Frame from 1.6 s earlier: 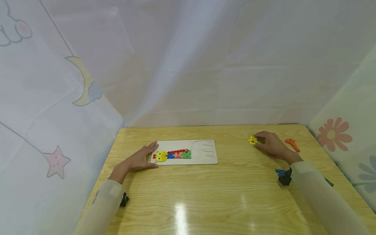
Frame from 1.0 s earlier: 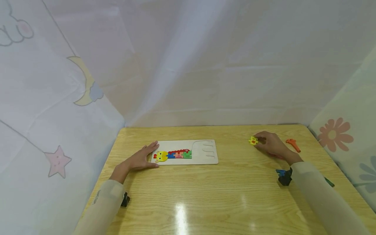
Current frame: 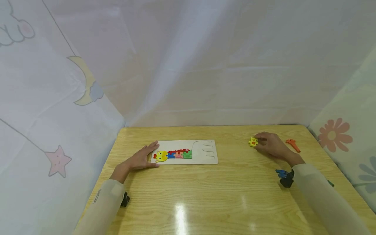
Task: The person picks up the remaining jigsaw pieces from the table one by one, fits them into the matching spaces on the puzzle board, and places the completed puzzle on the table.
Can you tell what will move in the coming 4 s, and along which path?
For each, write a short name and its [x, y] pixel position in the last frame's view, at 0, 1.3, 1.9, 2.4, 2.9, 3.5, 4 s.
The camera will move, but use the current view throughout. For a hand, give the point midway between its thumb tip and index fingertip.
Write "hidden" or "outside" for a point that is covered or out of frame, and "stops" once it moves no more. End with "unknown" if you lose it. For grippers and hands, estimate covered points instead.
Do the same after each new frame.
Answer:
yellow jigsaw piece with red spots: [253, 142] [250, 145] [246, 145] [243, 144] [239, 144] [235, 144] [231, 145]
right hand: [259, 143] [255, 146] [252, 146] [249, 146] [245, 146] [240, 146] [237, 147]

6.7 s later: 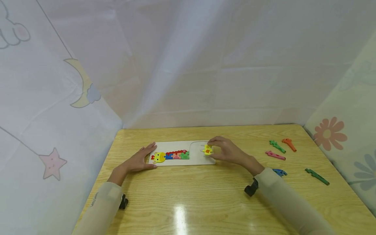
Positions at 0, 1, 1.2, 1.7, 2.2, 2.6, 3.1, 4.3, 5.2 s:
yellow jigsaw piece with red spots: [208, 150] [201, 152] [200, 152] [198, 152] [196, 152] [195, 152] [193, 154] stops
right hand: [213, 151] [206, 154] [205, 154] [202, 154] [200, 155] stops

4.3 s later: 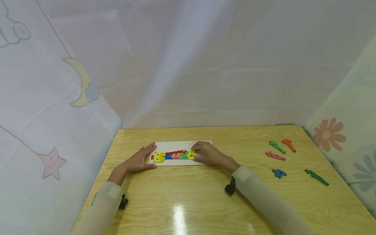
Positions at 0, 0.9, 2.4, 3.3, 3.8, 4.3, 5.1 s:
right hand: [195, 156] [198, 154] [210, 155] [221, 155] [229, 154] [239, 154] [255, 157]

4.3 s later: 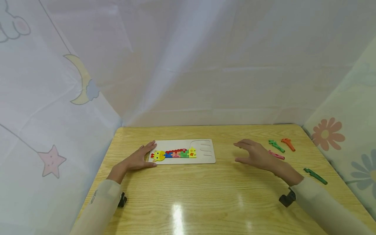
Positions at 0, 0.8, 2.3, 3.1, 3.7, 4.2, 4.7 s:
right hand: [239, 153] [255, 156] [276, 169] [281, 174] stops

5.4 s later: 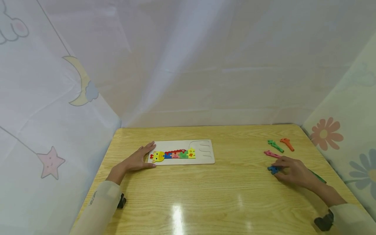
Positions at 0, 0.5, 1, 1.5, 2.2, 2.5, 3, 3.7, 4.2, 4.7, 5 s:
blue jigsaw piece: [274, 170] [270, 166] [266, 162] [262, 158] [256, 155] [253, 154] [246, 152] [241, 149] [237, 147] [233, 146] [231, 144]
right hand: [279, 173] [276, 169] [272, 165] [268, 162] [261, 157] [259, 155] [252, 153] [246, 150] [242, 147] [237, 146] [235, 144]

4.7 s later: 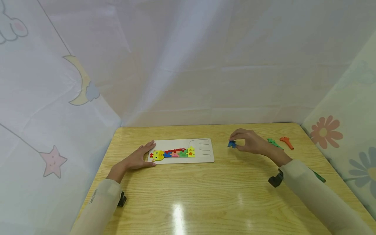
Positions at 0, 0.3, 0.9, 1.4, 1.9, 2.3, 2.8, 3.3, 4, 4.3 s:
blue jigsaw piece: [232, 144] [230, 142] [225, 141] [222, 141] [218, 140] [214, 140] [209, 139] [204, 140] [198, 141] [196, 141]
right hand: [237, 144] [235, 143] [230, 142] [226, 141] [222, 141] [218, 140] [214, 139] [208, 140] [202, 141] [199, 142]

